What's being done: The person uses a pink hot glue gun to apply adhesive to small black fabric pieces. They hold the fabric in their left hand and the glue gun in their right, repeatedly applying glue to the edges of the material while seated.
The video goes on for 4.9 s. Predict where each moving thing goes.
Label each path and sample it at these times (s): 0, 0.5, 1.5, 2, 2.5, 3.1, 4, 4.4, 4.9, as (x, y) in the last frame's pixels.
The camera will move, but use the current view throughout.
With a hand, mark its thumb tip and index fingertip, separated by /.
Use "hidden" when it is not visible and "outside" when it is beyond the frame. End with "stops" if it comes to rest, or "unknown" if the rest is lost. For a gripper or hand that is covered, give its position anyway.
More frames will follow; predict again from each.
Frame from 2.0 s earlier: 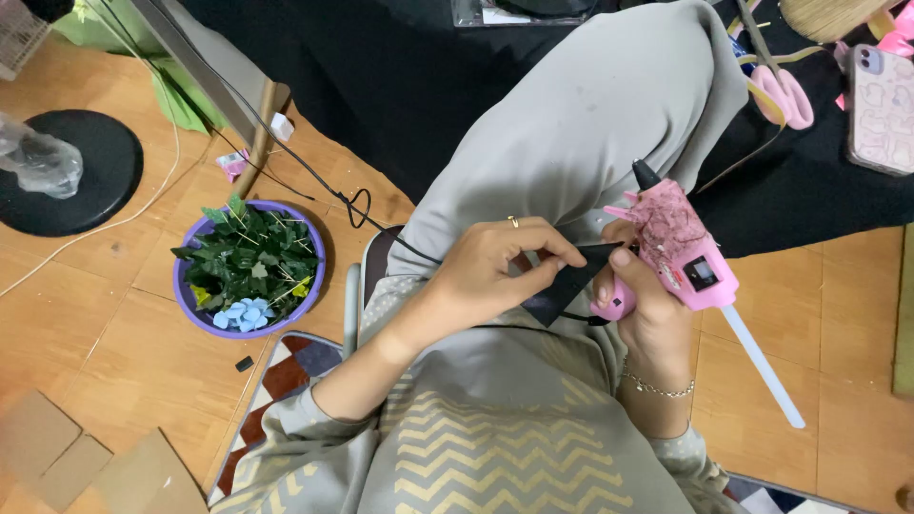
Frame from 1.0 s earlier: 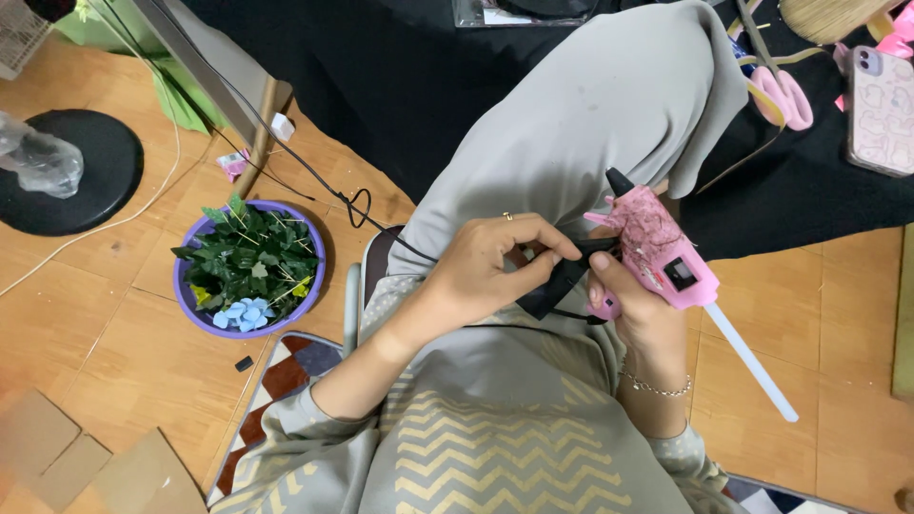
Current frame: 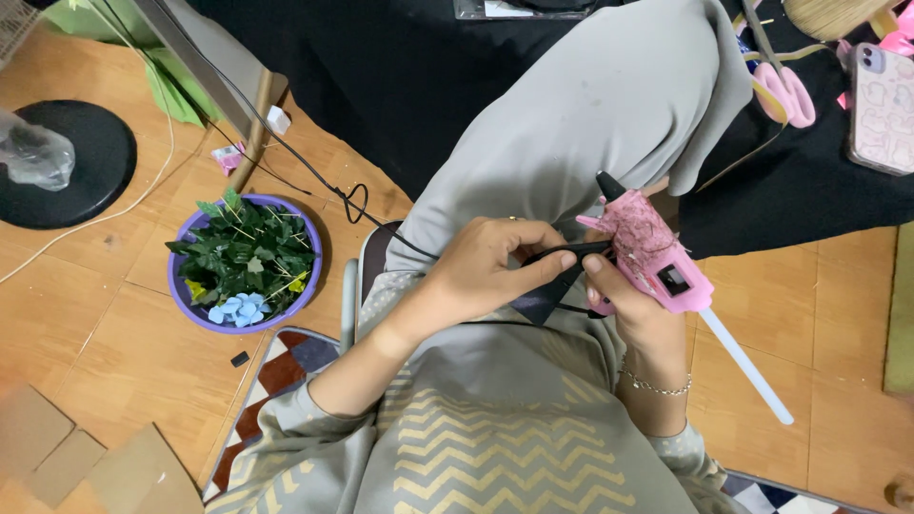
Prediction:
pink hot glue gun: (651, 253) (648, 256) (653, 271) (631, 282) (610, 283) (660, 249) (632, 253) (630, 260) (621, 264)
left hand: (566, 255)/(570, 267) (562, 262)/(569, 275) (560, 255)/(568, 270) (559, 248)/(568, 259) (564, 252)/(561, 257) (550, 247)/(559, 256) (563, 248)/(564, 244) (561, 250)/(565, 250) (564, 252)/(562, 253)
right hand: (585, 254)/(592, 243) (582, 257)/(592, 236) (578, 250)/(594, 231) (583, 262)/(596, 238) (584, 262)/(594, 233) (593, 252)/(599, 216) (561, 260)/(570, 258) (563, 259)/(568, 268) (566, 254)/(576, 248)

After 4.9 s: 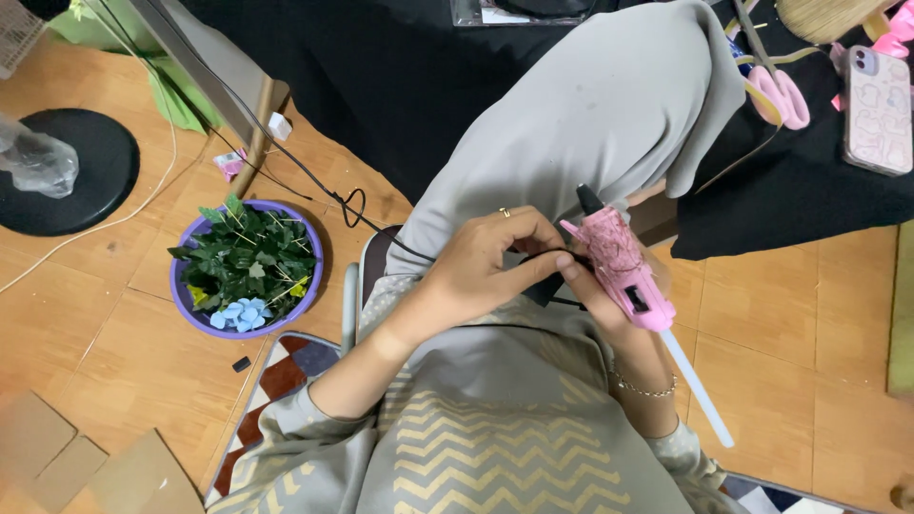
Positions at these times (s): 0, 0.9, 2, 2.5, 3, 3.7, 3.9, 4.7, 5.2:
pink hot glue gun: (620, 266) (683, 243) (648, 241) (680, 243) (647, 257) (670, 252) (656, 267) (630, 272) (688, 236)
black fabric piece: (546, 278) (590, 227) (567, 246) (596, 226) (580, 226) (592, 224) (590, 224) (579, 231) (593, 238)
left hand: (563, 254)/(561, 256) (577, 257)/(571, 243) (583, 272)/(577, 216) (570, 251)/(569, 241) (568, 248)/(571, 228) (568, 246)/(575, 231) (566, 243)/(573, 223) (569, 247)/(579, 225) (574, 253)/(582, 230)
right hand: (565, 257)/(576, 250) (619, 250)/(613, 230) (580, 234)/(594, 230) (611, 227)/(634, 230) (579, 243)/(589, 233) (600, 234)/(624, 228) (597, 233)/(617, 230) (587, 239)/(596, 238) (635, 235)/(638, 220)

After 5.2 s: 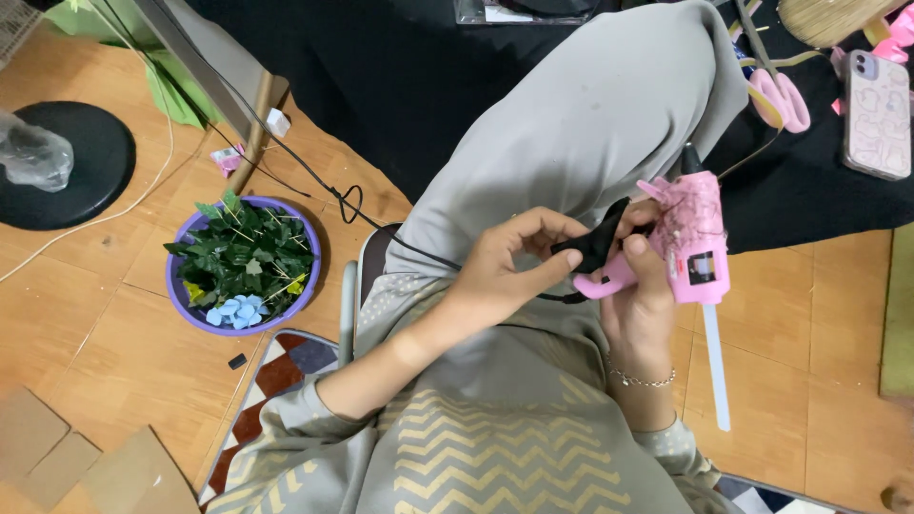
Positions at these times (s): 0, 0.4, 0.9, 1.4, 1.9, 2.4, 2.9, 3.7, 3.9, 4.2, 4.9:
pink hot glue gun: (690, 238) (711, 229) (758, 205) (714, 221) (695, 223) (695, 225) (684, 256) (662, 269) (682, 263) (662, 261) (663, 263)
black fabric piece: (596, 240) (591, 234) (591, 233) (601, 248) (603, 249) (603, 248) (587, 254) (584, 251) (585, 258) (579, 255) (573, 257)
left hand: (576, 255)/(585, 232) (570, 247)/(576, 225) (567, 245)/(573, 232) (579, 261)/(587, 243) (577, 265)/(591, 246) (576, 262)/(591, 244) (579, 260)/(591, 240) (579, 260)/(582, 253) (578, 257)/(581, 251) (573, 254)/(577, 252) (573, 257)/(571, 257)
right hand: (637, 237)/(640, 222) (661, 278)/(665, 189) (777, 248)/(725, 193) (638, 242)/(643, 221) (604, 244)/(631, 233) (600, 246)/(634, 229) (603, 246)/(615, 250) (590, 260)/(594, 249) (604, 272)/(606, 228) (585, 254)/(597, 237) (584, 253)/(595, 237)

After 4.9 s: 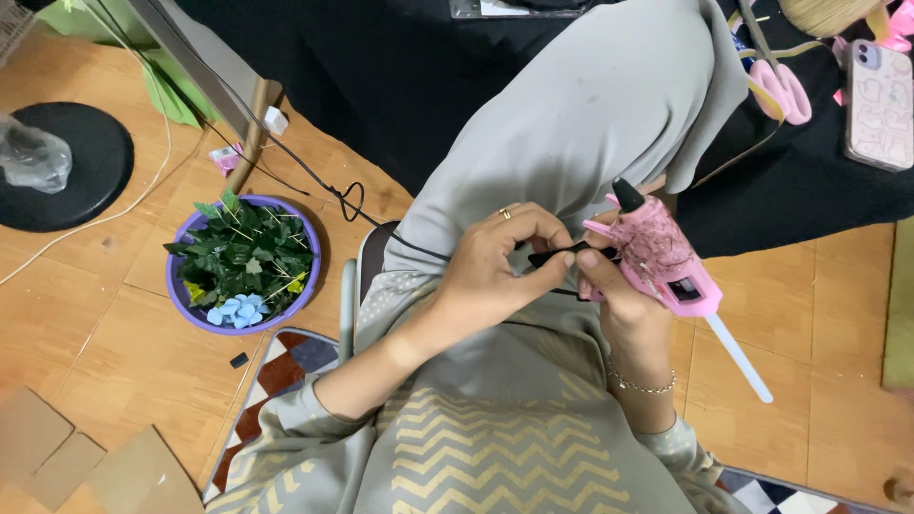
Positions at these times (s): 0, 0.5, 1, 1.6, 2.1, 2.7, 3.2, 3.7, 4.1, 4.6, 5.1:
pink hot glue gun: (660, 257) (669, 245) (656, 248) (656, 248) (705, 237) (842, 218) (847, 219) (855, 218) (845, 208) (858, 201) (852, 206)
black fabric piece: (568, 253) (575, 243) (564, 241) (556, 248) (584, 232) outside outside hidden hidden hidden hidden
left hand: (568, 253)/(566, 252) (566, 248)/(571, 242) (563, 246)/(562, 238) (566, 247)/(567, 244) (564, 229)/(564, 228) outside outside outside outside outside outside
right hand: (580, 248)/(591, 232) (595, 236)/(604, 230) (587, 244)/(587, 239) (578, 246)/(582, 236) (633, 224)/(630, 217) (824, 216)/(767, 192) (824, 219)/(792, 202) (826, 220)/(795, 205) (816, 230)/(770, 208) (828, 223)/(786, 203) (818, 223)/(779, 203)

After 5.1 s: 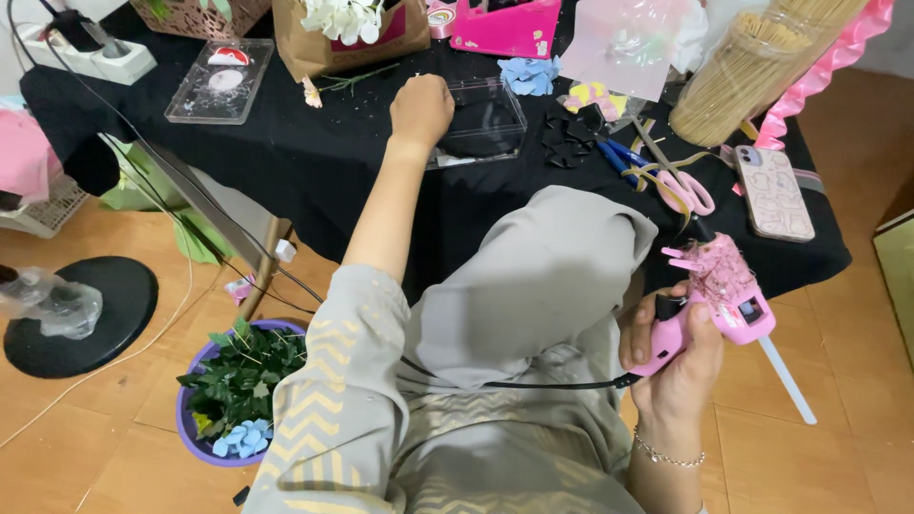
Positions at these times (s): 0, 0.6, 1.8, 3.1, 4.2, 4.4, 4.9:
pink hot glue gun: (720, 291) (696, 302) (601, 348) (576, 366) (568, 353) (570, 351) (575, 348)
black fabric piece: hidden (459, 109) (524, 361) (465, 315) (477, 324) stops
left hand: (441, 94)/(442, 103) (438, 133)/(442, 123) (513, 356)/(505, 365) (456, 315)/(471, 304) (458, 327)/(466, 313) stops
right hand: (698, 307)/(671, 293) (665, 322)/(651, 302) (530, 345)/(552, 335) (524, 392)/(529, 378) (533, 365)/(539, 360) (539, 366)/(544, 366) (540, 367)/(545, 368)

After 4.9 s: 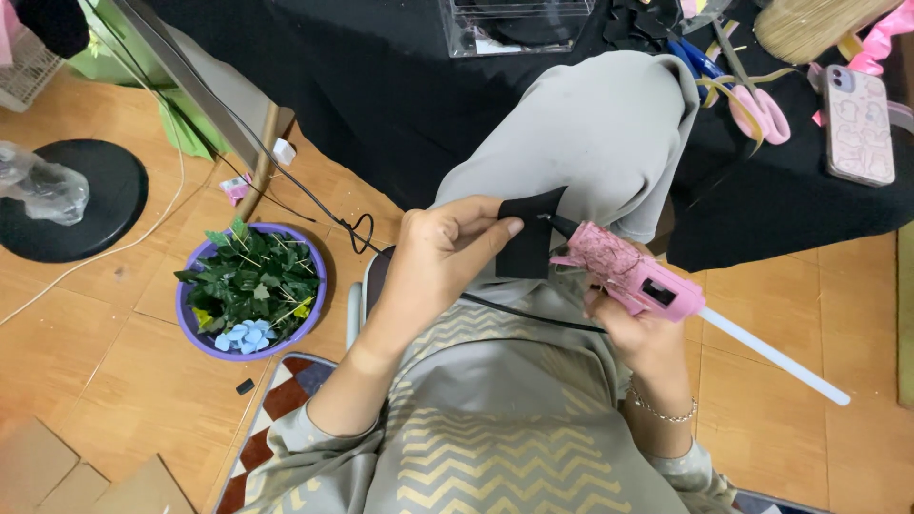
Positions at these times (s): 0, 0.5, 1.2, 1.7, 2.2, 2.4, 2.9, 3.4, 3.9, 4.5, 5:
pink hot glue gun: (630, 273) (635, 269) (612, 277) (616, 274) (619, 271) (634, 273) (699, 262) (688, 264) (687, 260) (668, 265) (663, 269)
black fabric piece: (527, 233) (523, 240) (518, 232) (517, 231) (520, 238) (524, 236) (555, 282) (570, 301) (572, 297) stops
left hand: (508, 229)/(520, 216) (511, 221)/(529, 204) (500, 217)/(512, 202) (501, 217)/(515, 204) (504, 223)/(520, 207) (502, 225)/(514, 211) (539, 274)/(529, 249) (560, 282)/(563, 269) (559, 277)/(575, 277) (558, 271)/(575, 275) (567, 277)/(575, 275)
right hand: (586, 290)/(593, 290) (593, 283)/(600, 268) (585, 296)/(586, 277) (583, 298)/(589, 278) (594, 293)/(596, 279) (601, 290)/(602, 278) (626, 274)/(622, 266) (615, 273)/(615, 268) (618, 270)/(615, 268) (600, 270)/(600, 303) (588, 286)/(597, 292)

